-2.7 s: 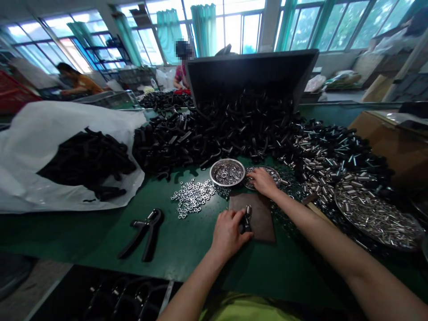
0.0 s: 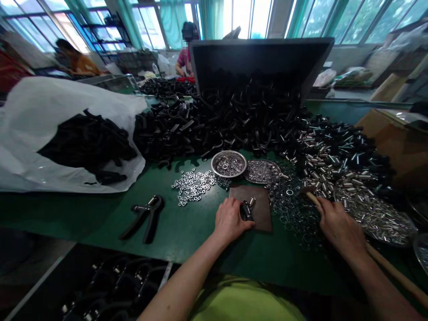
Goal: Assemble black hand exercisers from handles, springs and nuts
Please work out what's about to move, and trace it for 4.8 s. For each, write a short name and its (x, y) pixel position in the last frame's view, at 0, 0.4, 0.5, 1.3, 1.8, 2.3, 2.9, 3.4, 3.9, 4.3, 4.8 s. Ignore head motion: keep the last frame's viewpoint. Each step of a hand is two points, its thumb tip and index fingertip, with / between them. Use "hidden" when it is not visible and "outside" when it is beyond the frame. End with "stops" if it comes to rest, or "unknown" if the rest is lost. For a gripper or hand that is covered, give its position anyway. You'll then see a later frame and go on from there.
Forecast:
wooden-handled hammer: (341, 225) (290, 221) (293, 212) (331, 220) (324, 197) stops
black exerciser handle with spring: (245, 212) (245, 212) (245, 211) (244, 209) (259, 213) (266, 214) (255, 231) (256, 250) (256, 240) (255, 242) (250, 228)
black hooked exerciser handle: hidden hidden hidden hidden hidden hidden (229, 216) (237, 229) (235, 230) (237, 232) (232, 221)
left hand: (253, 224)/(243, 206) (252, 223)/(243, 206) (253, 223)/(243, 206) (252, 221)/(241, 204) (246, 207)/(246, 191) (211, 151)/(215, 144) (254, 226)/(242, 210) (262, 231)/(253, 217) (258, 240)/(243, 204) (256, 248)/(247, 211) (230, 178)/(231, 177)
right hand: (319, 206)/(317, 197) (275, 213)/(264, 198) (280, 209)/(271, 191) (305, 201)/(302, 189) (259, 201)/(254, 198) (264, 205)/(259, 209) (258, 207)/(251, 209) (259, 230)/(251, 224) (249, 220)/(246, 224) (250, 226)/(249, 225) (244, 177)/(245, 179)

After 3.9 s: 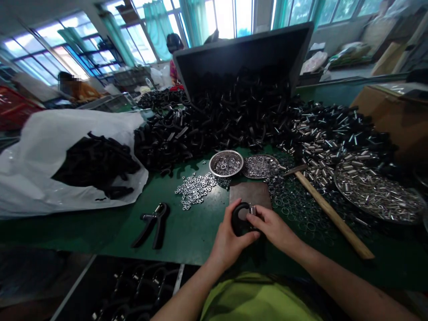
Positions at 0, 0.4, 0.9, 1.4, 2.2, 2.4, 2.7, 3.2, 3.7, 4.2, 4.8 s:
wooden-handled hammer: (322, 203) (322, 203) (322, 203) (322, 203) (322, 203) (322, 203) (322, 203) (322, 202) (286, 203) (333, 211) (327, 205)
black exerciser handle with spring: (257, 234) (256, 236) (251, 223) (251, 223) (251, 223) (251, 223) (251, 224) (252, 224) (251, 224) (244, 225) (259, 221)
black hooked exerciser handle: (236, 226) (238, 228) (233, 218) (233, 218) (233, 218) (233, 218) (237, 215) (238, 212) (238, 208) (236, 209) (245, 212)
left hand: (256, 234)/(240, 200) (256, 241)/(244, 206) (228, 177)/(229, 176) (224, 171)/(223, 170) (228, 185)/(228, 190) (233, 204)/(231, 206) (240, 203)/(238, 206) (245, 206)/(243, 207) (236, 220)/(246, 205) (249, 216)/(250, 211) (247, 195)/(248, 187)
right hand: (246, 215)/(245, 220) (249, 221)/(249, 220) (241, 174)/(243, 176) (229, 168)/(231, 163) (245, 179)/(241, 180) (251, 190)/(246, 189) (246, 195)/(241, 192) (305, 192)/(309, 182) (284, 200)/(273, 187) (322, 207)/(315, 191) (256, 171)/(255, 167)

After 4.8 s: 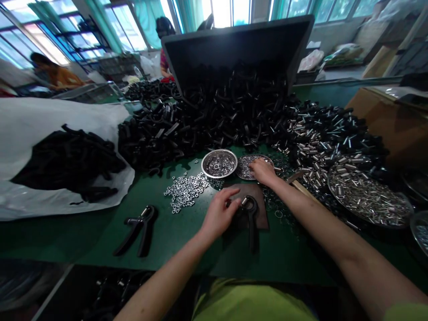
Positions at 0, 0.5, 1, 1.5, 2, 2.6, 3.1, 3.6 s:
wooden-handled hammer: (308, 193) (308, 193) (308, 193) (308, 193) (308, 193) (322, 210) (294, 198) (284, 223)
left hand: (240, 201)/(241, 191) (247, 165)/(247, 169) (248, 164)/(248, 163) (232, 202)/(229, 201) (246, 210)/(244, 209) stops
right hand: (251, 173)/(249, 168) (253, 164)/(252, 165) (252, 196)/(251, 197) (248, 197)/(247, 198) (248, 198)/(247, 198) (311, 205)/(310, 198) (293, 201)/(286, 181) (277, 214)/(266, 196)

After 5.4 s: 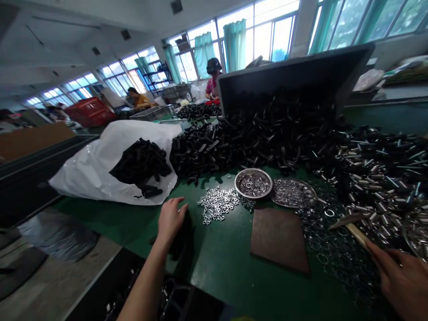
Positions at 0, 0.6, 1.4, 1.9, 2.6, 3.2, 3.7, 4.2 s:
wooden-handled hammer: (374, 251) (422, 297) stops
black exerciser handle: hidden (231, 153) (218, 212) (233, 209) (246, 230) (262, 255) (273, 274) (278, 290)
silver coil spring: hidden hidden (327, 200) (317, 233) (289, 255) (284, 250) (285, 255) (296, 269)
left hand: (187, 205)/(185, 200) (236, 158)/(234, 155) (223, 213)/(225, 210) (228, 210)/(232, 207) (260, 238)/(257, 230) (272, 264)/(272, 257) (294, 276)/(284, 266) (299, 291)/(290, 287)
right hand: (382, 266)/(365, 246) (337, 222)/(327, 216) (324, 202)/(325, 197) (316, 234)/(311, 228) (286, 258)/(284, 252) (279, 250)/(277, 243) (285, 260)/(280, 255) (316, 233)/(312, 232)

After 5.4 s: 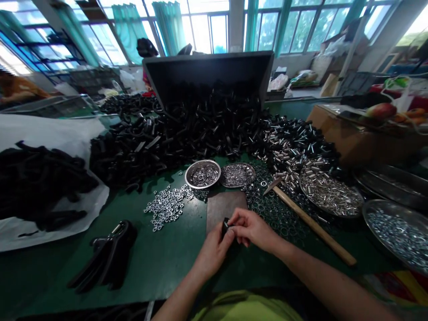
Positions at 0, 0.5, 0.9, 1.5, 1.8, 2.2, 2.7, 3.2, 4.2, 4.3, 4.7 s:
black exerciser handle: (225, 232) (221, 230) (215, 231) (219, 238) (215, 240) (211, 237) (215, 220) (224, 222) stops
silver coil spring: (229, 224) (225, 213) (213, 205) (209, 213) (207, 213) (204, 212) (222, 207) (228, 208) stops
adjusting screw with black knob: hidden hidden (252, 153) (225, 223) (222, 223) (218, 227) (220, 218) (227, 220) stops
left hand: (235, 230)/(234, 233) (222, 214)/(232, 227) (211, 207)/(222, 217) (214, 216)/(218, 223) (212, 218)/(215, 222) (209, 217)/(213, 221) (228, 224)/(214, 213) (236, 231)/(223, 213) stops
right hand: (229, 231)/(230, 227) (256, 157)/(255, 158) (253, 156)/(253, 154) (231, 226)/(222, 223) (221, 221)/(223, 219) (219, 228)/(216, 219) (220, 203)/(223, 211) (203, 178)/(206, 173) (231, 208)/(225, 211) (229, 207)/(226, 209) (227, 216)/(225, 217)

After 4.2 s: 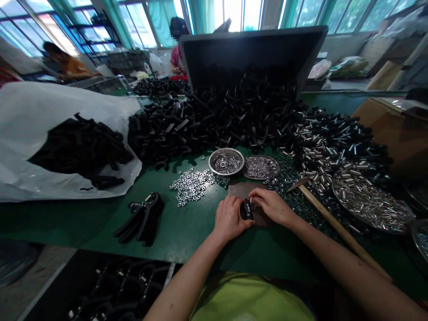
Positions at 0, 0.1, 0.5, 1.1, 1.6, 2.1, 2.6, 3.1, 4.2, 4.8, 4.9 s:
wooden-handled hammer: (331, 219) (331, 219) (331, 219) (331, 219) (331, 219) (331, 219) (331, 219) (328, 216) (298, 215) (332, 211) (324, 210)
black exerciser handle: (245, 210) (245, 211) (245, 211) (247, 212) (235, 207) (240, 214) (241, 205) (245, 211) (245, 211) (237, 205) (239, 204)
silver coil spring: (251, 202) (250, 202) (251, 201) (252, 200) (237, 185) (242, 190) (247, 196) (252, 201) (252, 201) (241, 190) (241, 190)
adjusting screw with black knob: (248, 210) (248, 211) (248, 211) (250, 212) (230, 193) (233, 199) (241, 206) (248, 211) (248, 210) (244, 204) (245, 203)
left hand: (254, 223)/(245, 205) (253, 223)/(245, 204) (253, 221)/(245, 205) (255, 222)/(250, 200) (227, 189)/(235, 193) (230, 194)/(240, 198) (253, 212)/(247, 197) (253, 222)/(244, 204) (253, 222)/(244, 205) (252, 210)/(236, 197) (248, 203)/(241, 196)
right hand: (255, 198)/(248, 200) (252, 197)/(249, 198) (249, 205)/(246, 206) (255, 170)/(255, 170) (255, 176)/(254, 175) (248, 198)/(248, 202) (250, 202)/(247, 201) (311, 204)/(313, 197) (285, 211)/(274, 192) (318, 202)/(317, 190) (301, 201)/(299, 187)

